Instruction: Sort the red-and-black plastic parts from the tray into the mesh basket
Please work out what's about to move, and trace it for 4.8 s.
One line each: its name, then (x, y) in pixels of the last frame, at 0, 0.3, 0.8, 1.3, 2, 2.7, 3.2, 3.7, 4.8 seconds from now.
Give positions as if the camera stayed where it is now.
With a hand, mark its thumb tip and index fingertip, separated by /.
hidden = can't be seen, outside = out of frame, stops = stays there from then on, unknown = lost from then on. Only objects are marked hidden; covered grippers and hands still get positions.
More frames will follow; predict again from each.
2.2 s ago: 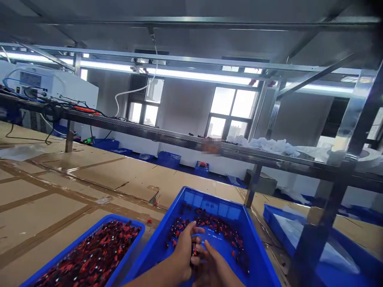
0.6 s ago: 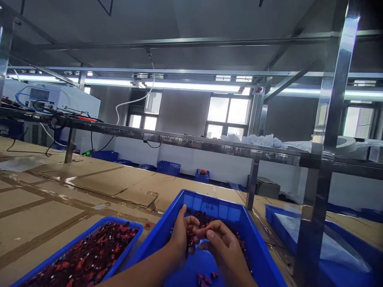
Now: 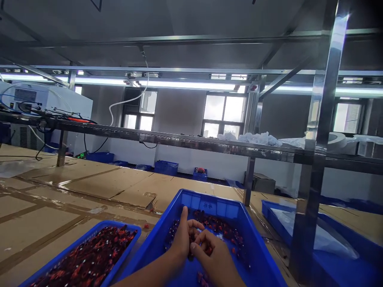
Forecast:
handful of red-and-black plastic parts: (193, 242) (196, 248) (194, 254) (193, 254) (194, 246) hidden hidden (213, 236) (195, 249)
left hand: (185, 207)/(202, 227) (192, 211)/(206, 233) (189, 217)/(202, 240) (191, 215)/(206, 232) (189, 209)/(204, 229) (210, 240)/(205, 236) (205, 227)/(208, 230) (215, 231)/(210, 209) (189, 211)/(201, 224)
right hand: (193, 245)/(196, 250) (200, 234)/(198, 248) (196, 264)/(192, 245) (196, 256)/(192, 251) (197, 256)/(195, 249) (206, 231)/(209, 229) (226, 222)/(218, 224) unknown

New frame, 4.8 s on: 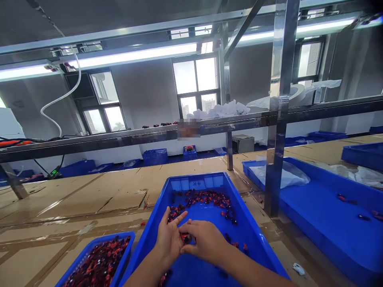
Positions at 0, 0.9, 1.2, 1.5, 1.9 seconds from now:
handful of red-and-black plastic parts: (185, 238) (183, 226) hidden hidden hidden
left hand: (172, 208)/(187, 212) (192, 231)/(190, 206) (188, 223)/(190, 211) (188, 219)/(190, 208) (196, 226)/(197, 215)
right hand: (183, 254)/(179, 238) (197, 216)/(193, 214) (197, 215)/(192, 211) (197, 210)/(195, 213) (194, 211)/(199, 223)

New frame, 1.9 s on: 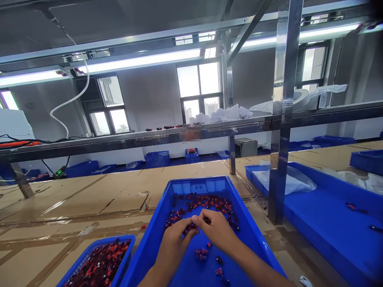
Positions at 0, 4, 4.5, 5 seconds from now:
handful of red-and-black plastic parts: hidden hidden outside (198, 269)
left hand: (197, 231)/(198, 219) outside (185, 258)/(199, 284) (198, 236)/(208, 245)
right hand: (195, 215)/(200, 228) outside outside/(190, 285) (194, 241)/(187, 233)

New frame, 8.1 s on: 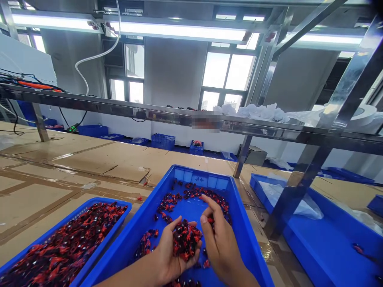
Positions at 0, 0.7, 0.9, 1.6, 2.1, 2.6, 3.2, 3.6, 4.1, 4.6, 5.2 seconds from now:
handful of red-and-black plastic parts: (186, 239) (185, 239) (184, 236) (185, 238) (186, 238) (189, 243) (192, 248) (188, 247) stops
small bunch of red-and-black plastic parts: (211, 220) (211, 227) (211, 228) (215, 219) (217, 223) (209, 228) (213, 229) (216, 230) (209, 232) (209, 237) (215, 233)
left hand: (185, 218)/(194, 225) (183, 216)/(193, 221) (182, 214)/(192, 220) (185, 215)/(195, 222) (186, 215)/(196, 221) (189, 219)/(201, 235) (192, 222)/(204, 242) (190, 220)/(200, 233) (190, 220)/(198, 238) (190, 221)/(200, 238) (190, 220)/(199, 232)

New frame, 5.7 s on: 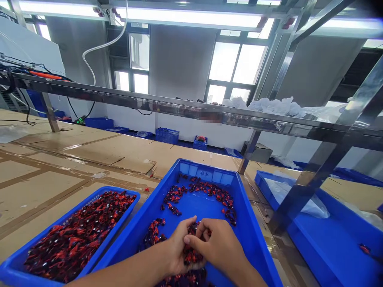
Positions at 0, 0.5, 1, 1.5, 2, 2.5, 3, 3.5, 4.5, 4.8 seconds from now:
small bunch of red-and-black plastic parts: (220, 232) (215, 239) (221, 227) (223, 230) (213, 231) (221, 229) (217, 226) (222, 226) (217, 234) (213, 234)
right hand: (190, 238)/(199, 242) (203, 224)/(207, 237) (212, 211)/(209, 223) (212, 206)/(208, 215) (199, 232)/(204, 237) (212, 210)/(210, 219) (206, 226)/(199, 226) (215, 211)/(212, 217) (205, 239)/(196, 235) (200, 244)/(200, 239)

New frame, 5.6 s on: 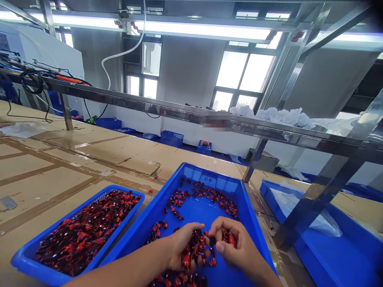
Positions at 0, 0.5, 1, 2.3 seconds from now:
handful of red-and-black plastic parts: (195, 249) (190, 241) stops
small bunch of red-and-black plastic parts: (228, 238) (211, 239) (217, 244) (207, 241)
left hand: (205, 227)/(208, 245) (198, 216)/(200, 235) (199, 218)/(202, 236) (198, 213)/(201, 231)
right hand: (215, 243)/(212, 238) (194, 237)/(197, 243) (206, 220)/(206, 239) (197, 238)/(191, 230)

